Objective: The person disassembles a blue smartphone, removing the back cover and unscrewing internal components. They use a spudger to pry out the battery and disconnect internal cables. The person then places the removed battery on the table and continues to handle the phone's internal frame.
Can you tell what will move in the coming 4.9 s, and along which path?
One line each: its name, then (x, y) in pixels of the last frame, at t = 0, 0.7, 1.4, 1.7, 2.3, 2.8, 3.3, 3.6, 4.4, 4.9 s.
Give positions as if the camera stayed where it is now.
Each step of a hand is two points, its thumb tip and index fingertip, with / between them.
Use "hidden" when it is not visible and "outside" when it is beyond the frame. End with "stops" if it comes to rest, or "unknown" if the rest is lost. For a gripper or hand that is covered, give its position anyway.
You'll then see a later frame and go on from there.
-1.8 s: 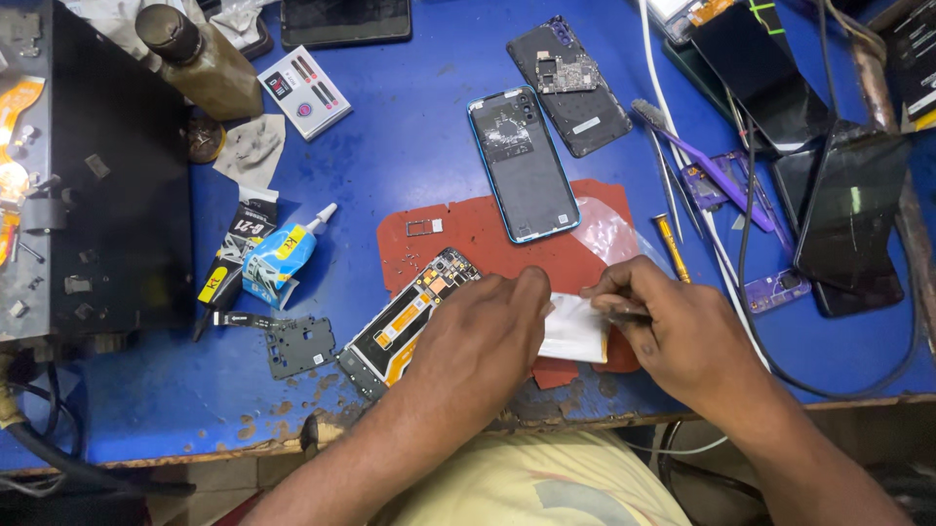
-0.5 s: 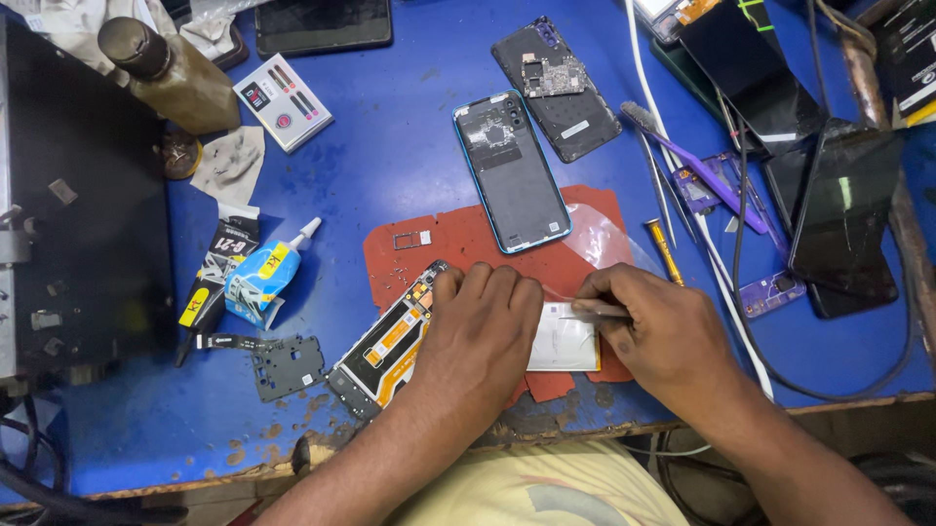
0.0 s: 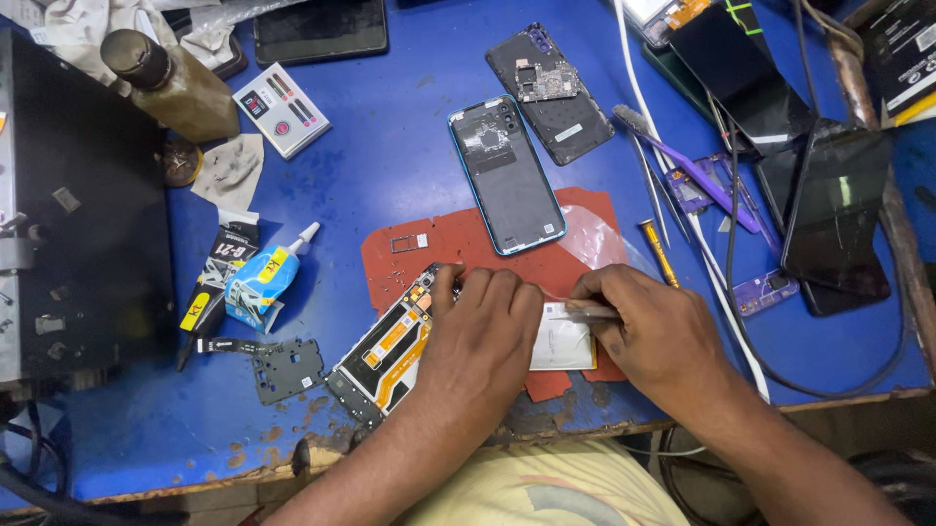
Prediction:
white phone battery: (554, 338) (558, 338) (551, 342) (549, 345) (551, 348) (564, 358) (575, 366) (584, 366) (591, 357) (539, 329)
metal tweezers: (589, 310) (590, 292) (592, 282) (590, 292) (593, 292) (633, 340) (629, 355) (636, 359) (631, 336) (629, 322)
left hand: (514, 332)/(526, 305) (521, 326)/(530, 309) (521, 327)/(517, 295) (533, 371)/(521, 297) (536, 379)/(531, 288) (541, 376)/(541, 345) (546, 385)/(551, 369) (551, 388)/(553, 376) (581, 374)/(578, 352) (520, 347)/(516, 321)
right hand: (593, 319)/(586, 291) (568, 341)/(581, 283) (567, 351)/(594, 273) (569, 352)/(597, 279) (571, 365)/(589, 294) (583, 364)/(590, 347) (588, 376)/(585, 359) (601, 373)/(605, 356) (625, 359)/(633, 359) (647, 362)/(649, 322)

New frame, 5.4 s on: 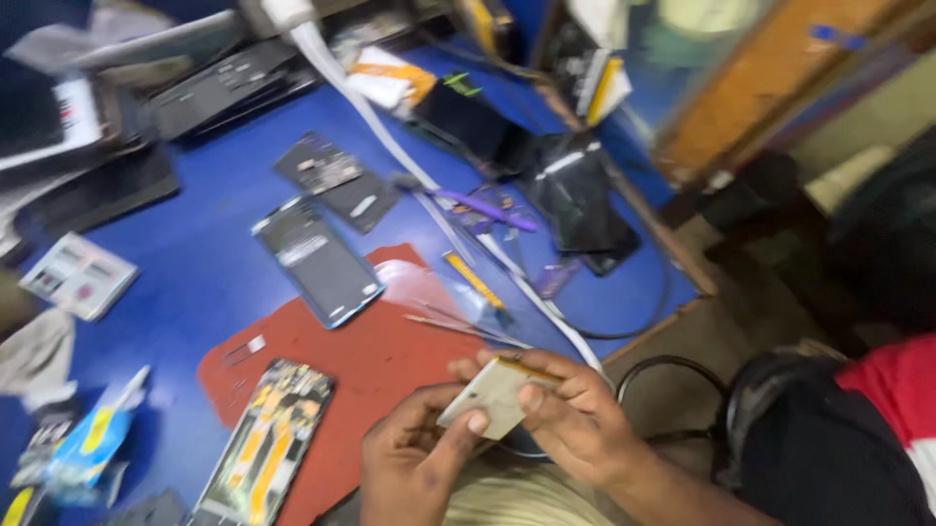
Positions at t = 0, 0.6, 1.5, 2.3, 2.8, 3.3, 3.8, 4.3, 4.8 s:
white phone battery: (497, 397) (742, 265) (754, 263) (750, 263) (662, 264) (544, 265) (375, 266) (167, 326) (188, 316)
left hand: (479, 416)/(477, 393) (440, 433)/(441, 407) (432, 436)/(432, 414) (430, 443)/(437, 418) (423, 470)/(426, 443) outside/(350, 506) outside/(136, 469) (150, 511)/(167, 463) (101, 479)/(203, 414)
right hand: (527, 391)/(485, 356) (780, 283)/(765, 267) (760, 271)/(754, 241) (798, 255)/(787, 247) (665, 283)/(660, 276) (643, 286)/(648, 272) (354, 298)/(343, 241) (162, 327)/(142, 286) (214, 407)/(199, 391)

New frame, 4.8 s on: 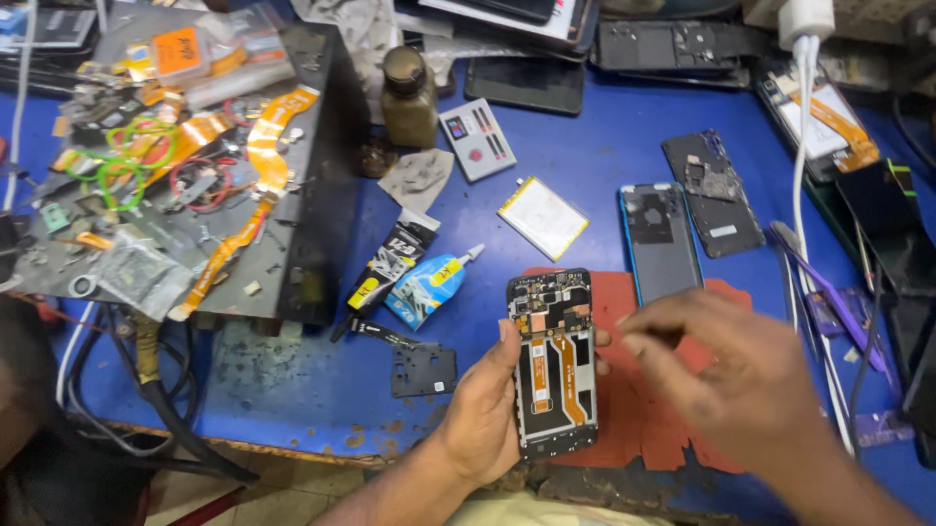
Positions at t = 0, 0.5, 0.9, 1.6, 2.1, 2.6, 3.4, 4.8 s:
opened phone frame with screen and orange cables: (553, 364) (586, 383) (586, 391) (589, 386) (570, 359) (545, 335) (592, 359) (536, 363)
left hand: (498, 323)/(575, 324) (568, 347)/(630, 361) (579, 357)/(631, 368) (576, 342)/(631, 351) (549, 317)/(614, 329) (543, 333)/(532, 265) (566, 330)/(654, 273) (551, 348)/(603, 302)
right hand: (637, 342)/(634, 321) (619, 380)/(630, 357) (627, 382)/(638, 361) (628, 388)/(644, 368) (608, 435)/(647, 423) (603, 466)/(636, 397) (691, 391)/(692, 364) (917, 375)/(919, 358)

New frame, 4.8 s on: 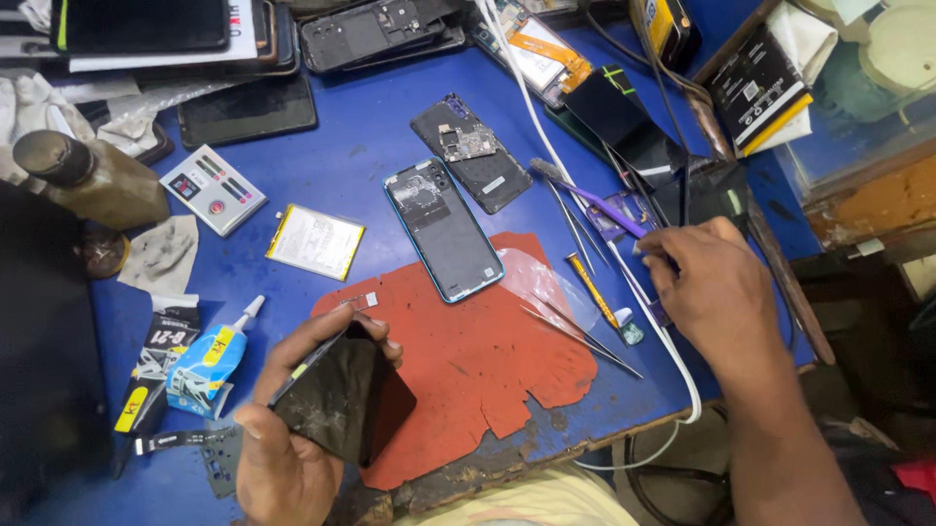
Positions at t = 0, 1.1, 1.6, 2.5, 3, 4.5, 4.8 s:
opened phone frame with screen and orange cables: (345, 394) (345, 396) (344, 397) (350, 391) (350, 390) (355, 394) (365, 398)
left hand: (234, 413)/(342, 318) (243, 410)/(347, 316) (243, 391)/(353, 304) (238, 380)/(347, 299) (237, 382)/(340, 301) (243, 383)/(340, 307) (251, 382)/(358, 305)
right hand: (647, 258)/(643, 243) (648, 279)/(659, 274) (641, 288)/(661, 278) (651, 261)/(655, 264) (644, 262)/(648, 256) (642, 277)/(654, 271) (667, 260)/(675, 246)

